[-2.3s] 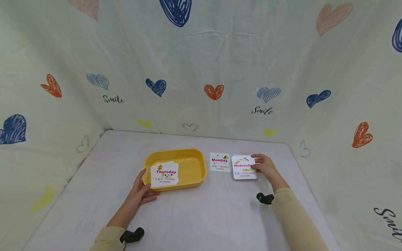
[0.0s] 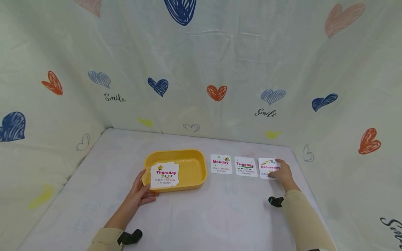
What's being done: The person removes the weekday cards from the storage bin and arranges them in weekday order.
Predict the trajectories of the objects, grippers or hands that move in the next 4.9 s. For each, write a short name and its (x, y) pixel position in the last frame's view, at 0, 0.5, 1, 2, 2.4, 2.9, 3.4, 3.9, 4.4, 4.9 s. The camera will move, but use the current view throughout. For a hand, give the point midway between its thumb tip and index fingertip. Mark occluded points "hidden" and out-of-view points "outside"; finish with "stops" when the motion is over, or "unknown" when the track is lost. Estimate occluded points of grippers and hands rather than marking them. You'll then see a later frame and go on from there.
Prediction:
right hand: (274, 169) (273, 169) (273, 170) (254, 159) (230, 155) (202, 157) (183, 161) (174, 167) (172, 172) (170, 172)

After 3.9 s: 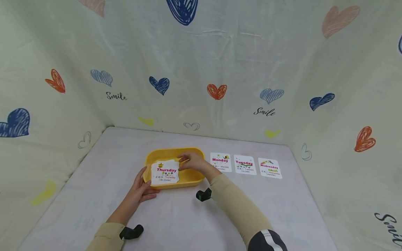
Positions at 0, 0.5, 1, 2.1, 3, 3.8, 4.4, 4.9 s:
white Thursday card: (166, 173) (166, 173) (165, 173) (163, 172) (182, 164) (202, 167) (214, 173) (220, 180)
right hand: (175, 165) (173, 169) (171, 170) (168, 169) (186, 157) (206, 159) (218, 167) (225, 174)

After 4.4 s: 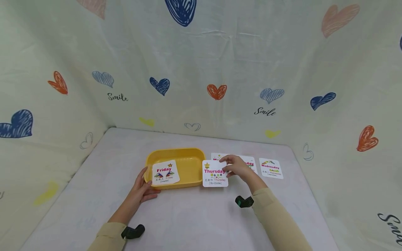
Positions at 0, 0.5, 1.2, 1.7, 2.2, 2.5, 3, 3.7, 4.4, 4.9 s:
white Thursday card: (215, 173) (221, 180) (223, 185) (222, 185) (221, 184) (221, 184) (219, 184) (224, 183) stops
right hand: (219, 167) (225, 175) (226, 181) (225, 181) (225, 182) (224, 181) (224, 182) (224, 182) (204, 168) (182, 167)

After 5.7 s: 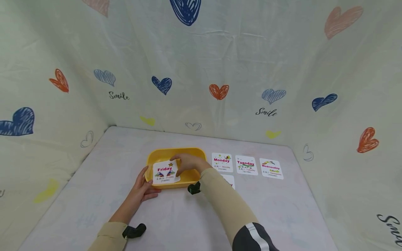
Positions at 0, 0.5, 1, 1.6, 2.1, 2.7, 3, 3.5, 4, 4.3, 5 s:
white Friday card: (166, 172) (166, 173) (165, 173) (166, 172) (166, 172) (171, 171) (176, 169) (187, 168) (193, 165) (198, 167) (218, 176)
right hand: (170, 170) (169, 172) (168, 172) (169, 166) (170, 164) (175, 163) (181, 162) (191, 159) (199, 157) (204, 156) (223, 167)

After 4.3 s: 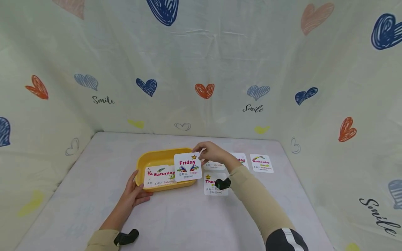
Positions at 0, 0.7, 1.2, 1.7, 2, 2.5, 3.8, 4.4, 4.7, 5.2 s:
white Friday card: (188, 167) (208, 174) (221, 179) (229, 180) (234, 181) (238, 182) (241, 183) stops
right hand: (193, 156) (214, 165) (227, 170) (234, 173) (239, 173) (243, 177) (246, 180) stops

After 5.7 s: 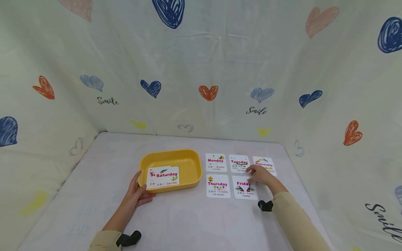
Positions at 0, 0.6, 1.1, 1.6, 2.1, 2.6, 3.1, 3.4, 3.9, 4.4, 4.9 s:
right hand: (246, 179) (224, 168) (199, 168) (182, 169) (176, 170) (172, 172) (171, 174) (172, 175) (172, 170) stops

